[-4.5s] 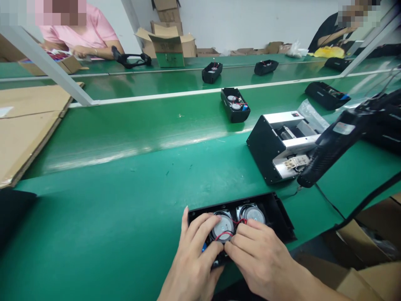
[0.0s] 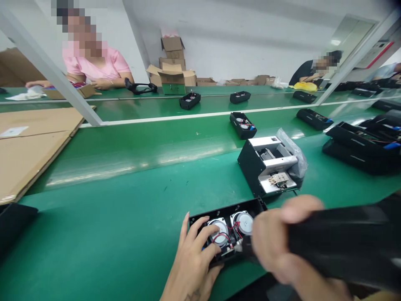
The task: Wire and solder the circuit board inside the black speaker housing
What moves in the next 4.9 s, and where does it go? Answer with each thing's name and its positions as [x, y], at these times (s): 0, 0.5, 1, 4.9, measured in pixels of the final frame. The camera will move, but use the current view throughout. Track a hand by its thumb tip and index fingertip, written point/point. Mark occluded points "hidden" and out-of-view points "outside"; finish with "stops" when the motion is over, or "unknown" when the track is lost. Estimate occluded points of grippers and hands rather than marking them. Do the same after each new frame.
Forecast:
black corded electric screwdriver: hidden [324, 204] [311, 202] [395, 235]
left hand: [213, 254]/[219, 252] [235, 258]/[238, 240] [237, 246]/[236, 246] [233, 256]/[230, 239]

